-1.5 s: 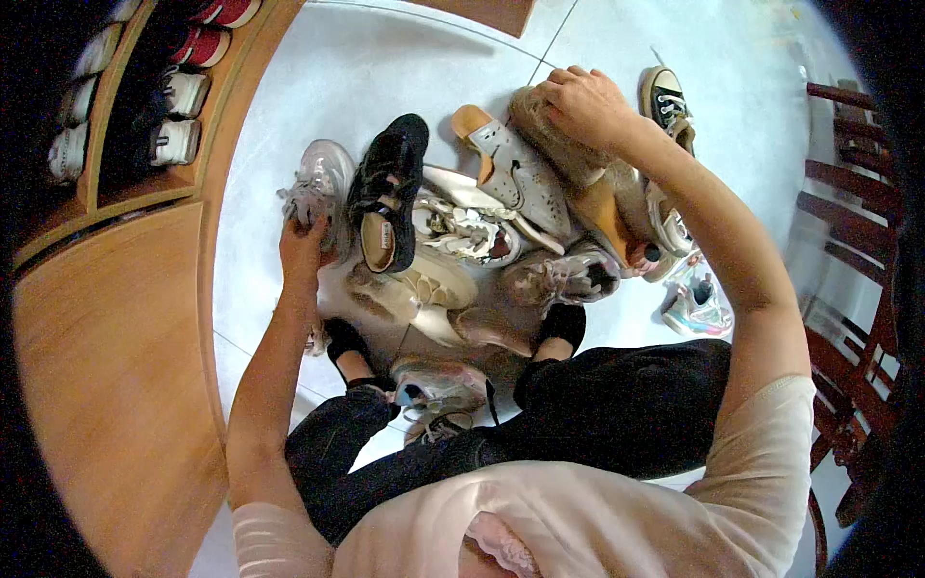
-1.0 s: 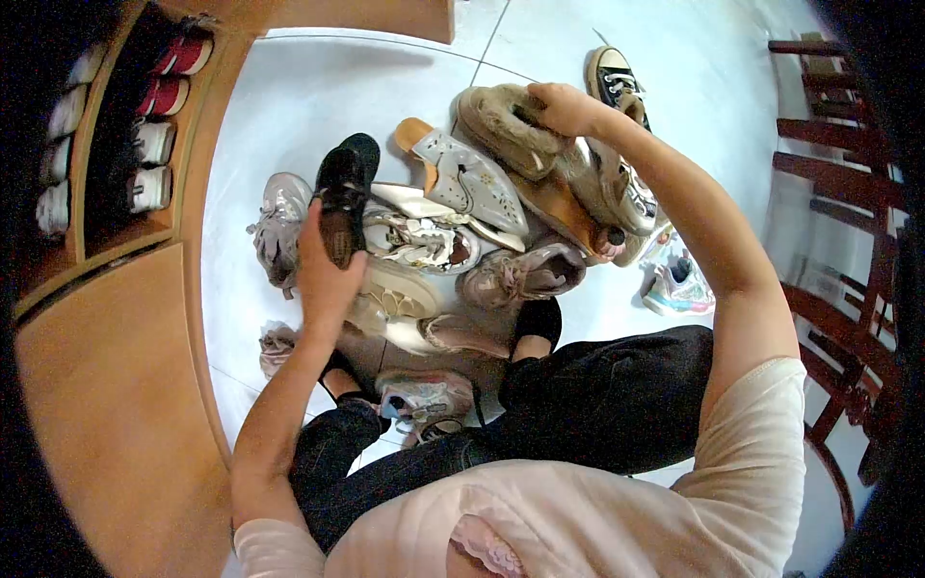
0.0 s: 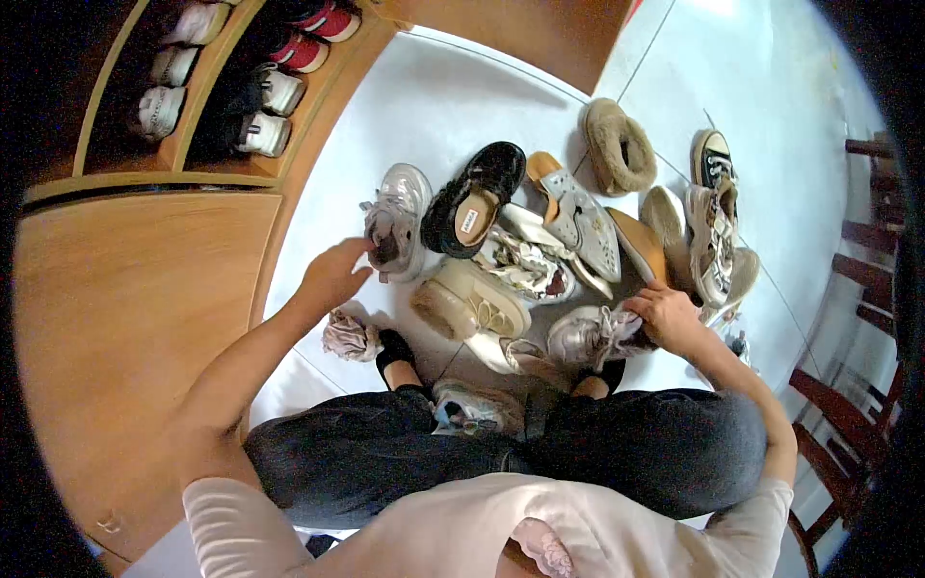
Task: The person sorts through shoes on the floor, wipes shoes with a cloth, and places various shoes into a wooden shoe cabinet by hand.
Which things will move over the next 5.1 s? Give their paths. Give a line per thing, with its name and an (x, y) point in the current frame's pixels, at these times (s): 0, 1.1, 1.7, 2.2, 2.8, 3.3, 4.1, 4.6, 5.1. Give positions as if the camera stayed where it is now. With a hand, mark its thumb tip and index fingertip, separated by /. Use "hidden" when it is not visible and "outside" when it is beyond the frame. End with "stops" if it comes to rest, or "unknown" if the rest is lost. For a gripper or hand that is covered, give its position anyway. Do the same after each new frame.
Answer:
grey and lilac sneaker: (396, 220) (325, 214) (344, 221) (142, 143) hidden hidden hidden hidden hidden
grey and lilac sneaker: (597, 334) (370, 186) (372, 192) (179, 74) hidden hidden hidden hidden hidden
black leather shoe: (478, 198) (478, 198) (478, 198) (478, 198) (478, 198) (478, 198) (478, 198) (482, 175) (408, 140)
left hand: (369, 271)/(369, 244) (343, 257)/(333, 239) (373, 261)/(357, 242) (161, 194)/(143, 196) unknown
right hand: (642, 320)/(631, 306) (345, 213)/(355, 198) (382, 235)/(388, 229) (188, 142)/(178, 127) unknown

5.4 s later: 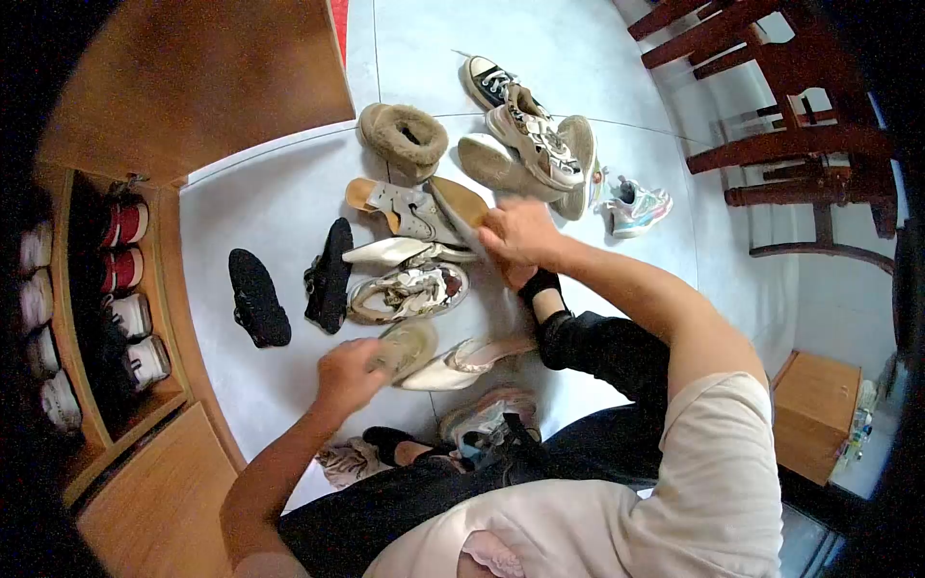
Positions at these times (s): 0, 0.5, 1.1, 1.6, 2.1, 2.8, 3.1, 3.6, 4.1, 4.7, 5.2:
tan fur-lined boot with lettering: (400, 351) (296, 280) (282, 300) (272, 315) stops
chunky cream patterned sneaker: (533, 139) (507, 127) (390, 241) (369, 236) (236, 222) (249, 239) (304, 261) (302, 258) (137, 355) hidden hidden
chunky cream patterned sneaker: (409, 292) (409, 292) (409, 292) (409, 292) (409, 292) (389, 295) (367, 222) (363, 203) (152, 221) hidden hidden
left hand: (377, 374)/(383, 347) (278, 291)/(274, 267) (244, 310)/(230, 296) (360, 303)/(355, 284) (257, 274)/(245, 272) (270, 295)/(253, 285) (345, 316)/(330, 292) (373, 311)/(357, 303) (206, 369)/(188, 373) unknown
right hand: (483, 230)/(494, 211) (530, 161)/(539, 114) (436, 245)/(384, 238) (495, 140)/(481, 128) (487, 208)/(476, 200) (420, 343)/(408, 319) (402, 252)/(385, 243) (383, 298)/(343, 251) (203, 284)/(152, 288) unknown

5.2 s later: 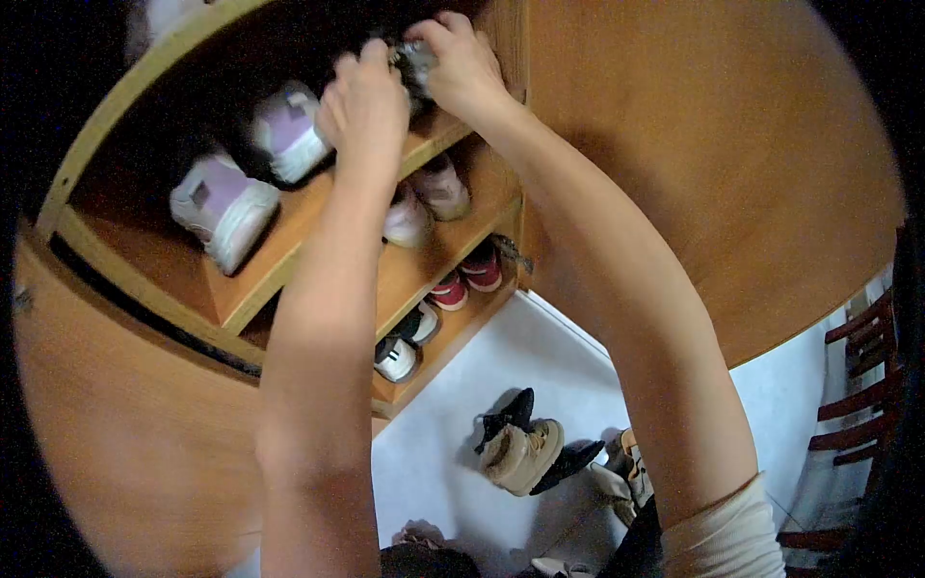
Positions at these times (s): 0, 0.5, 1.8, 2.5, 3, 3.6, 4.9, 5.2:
chunky cream patterned sneaker: (379, 72) hidden hidden hidden hidden hidden (479, 141) hidden
pastel pink and blue sneaker: hidden hidden outside (521, 508) (503, 506) stops
black canvas sneaker with white toe: (725, 436) (725, 436) (725, 436) (725, 436) (725, 436) (725, 436) (728, 445) (651, 445)
black canvas sneaker with white toe: hidden hidden outside outside outside outside (601, 474) (594, 470)
left hand: (393, 68)/(377, 60) (403, 45)/(395, 17) outside (499, 543)/(495, 523) outside outside (581, 486)/(563, 466) (468, 522)/(457, 504)
right hand: (418, 64)/(402, 40) (433, 177)/(415, 142) (785, 515)/(784, 509) (787, 523)/(781, 514) (799, 516)/(792, 504) (748, 400)/(745, 385) (751, 474)/(749, 461) (700, 462)/(687, 449)

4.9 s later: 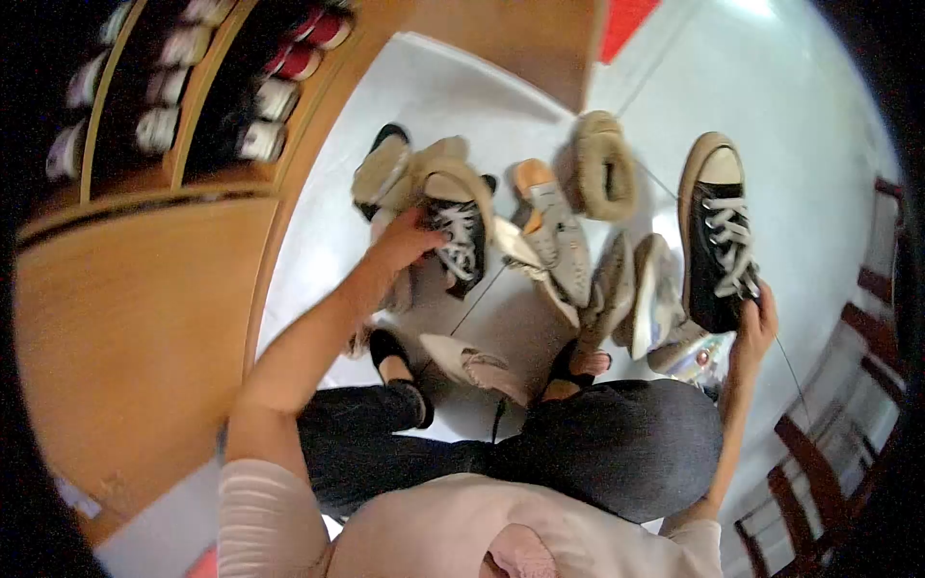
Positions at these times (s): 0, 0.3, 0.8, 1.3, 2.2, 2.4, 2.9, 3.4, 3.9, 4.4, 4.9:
black canvas sneaker with white toe: (717, 231) (533, 186) (362, 232) (357, 234) (300, 245) (262, 251) (270, 293) (294, 278) (289, 261) (280, 245) (292, 226)
crumpled beige cloth: (357, 341) (357, 341) (348, 326) (286, 233) (263, 239) (256, 242) (305, 235) (305, 201) (280, 159) (296, 92) (302, 77)
left hand: (447, 241)/(435, 216) (322, 290)/(317, 270) (359, 322)/(329, 313) (294, 248)/(280, 229) (261, 234)/(280, 213) (214, 250)/(234, 227) (238, 284)/(247, 265) (275, 255)/(275, 245) (264, 235)/(265, 216) (258, 217)/(256, 179) (244, 170)/(281, 145)
right hand: (747, 300)/(747, 273) (612, 224)/(590, 195) (405, 237)/(394, 217) (380, 258)/(373, 212) (316, 288)/(314, 241) (289, 306)/(293, 282) (310, 247)/(301, 228) (313, 195)/(320, 183) (285, 153)/(298, 134) (295, 98)/(318, 74) (278, 126)/(332, 68)

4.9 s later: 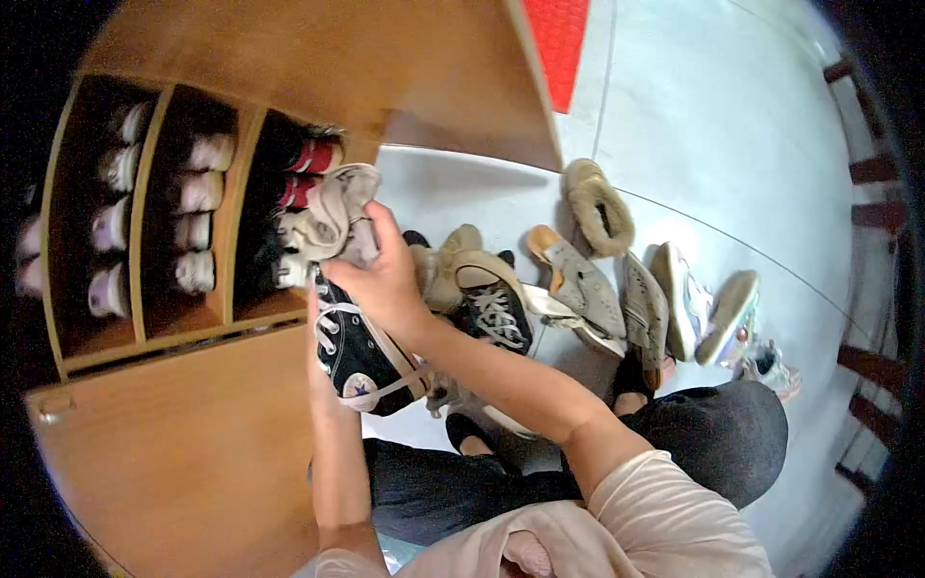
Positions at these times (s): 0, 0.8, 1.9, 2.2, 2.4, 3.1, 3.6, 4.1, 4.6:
black canvas sneaker with white toe: (358, 340) (322, 326) (343, 345) (304, 336) (335, 341) (361, 342) (352, 344) (362, 335) (348, 335)
crumpled beige cloth: (332, 214) (327, 253) (281, 247) (285, 320) (314, 277) (318, 251) (321, 254) (330, 252) (333, 280)
left hand: (309, 300)/(333, 275) (303, 346)/(310, 293) (291, 333)/(347, 316) (256, 326)/(299, 296) (282, 324)/(348, 310) (365, 342)/(330, 291) (362, 349)/(329, 298) (377, 348)/(340, 297) (353, 330)/(325, 289)
right hand: (326, 259)/(355, 201) (324, 291)/(323, 251) (299, 263)/(298, 243) (305, 344)/(297, 334) (320, 258)/(314, 231) (322, 268)/(320, 226) (329, 260)/(329, 225) (332, 264)/(338, 225) (336, 294)/(341, 252)

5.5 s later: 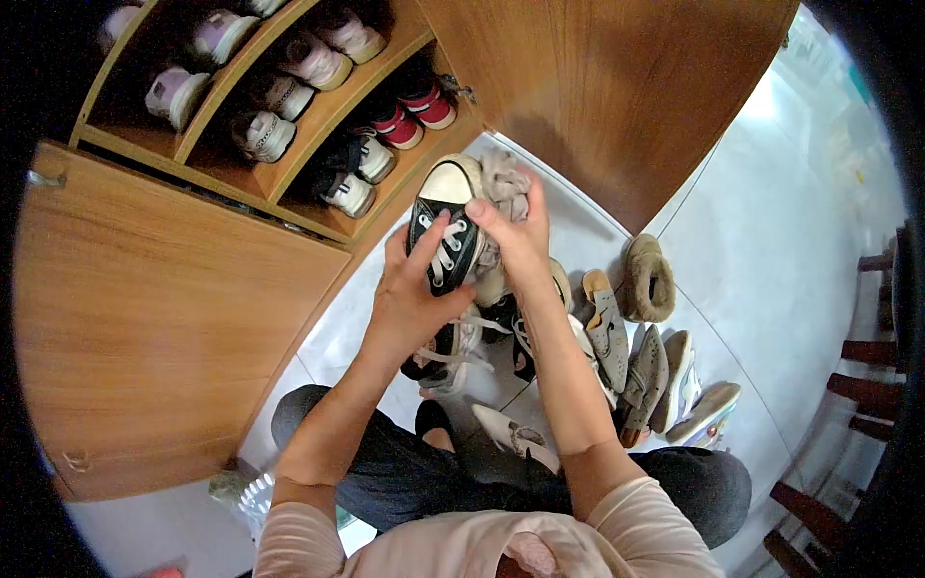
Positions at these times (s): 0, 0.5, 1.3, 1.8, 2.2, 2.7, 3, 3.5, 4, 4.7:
black canvas sneaker with white toe: (445, 246) (473, 264) (450, 264) (457, 254) (453, 251) (370, 226) (394, 222) (402, 288) (387, 283) (387, 283)
black canvas sneaker with white toe: (526, 340) (526, 340) (526, 340) (526, 340) (526, 340) (526, 340) (526, 340) (526, 340) (526, 340) (467, 274)
crumpled beige cloth: (503, 188) (534, 177) (452, 220) (495, 198) (487, 195) (410, 264) (398, 261) (529, 185) (604, 194) (467, 260)
left hand: (467, 292)/(444, 219) (474, 285)/(470, 253) (424, 277)/(419, 260) (447, 247)/(447, 223) (440, 225)/(432, 208) (347, 198)/(356, 190) (379, 209)/(392, 207) (386, 272)/(380, 270) (559, 346)/(518, 301) (442, 271)/(448, 257)
right hand: (478, 195)/(502, 168) (515, 193)/(530, 174) (438, 240)/(455, 210) (487, 201)/(495, 189) (482, 204)/(491, 189) (408, 309)/(396, 290) (402, 284)/(396, 258) (536, 196)/(545, 160) (657, 182)/(629, 156) (465, 289)/(464, 248)

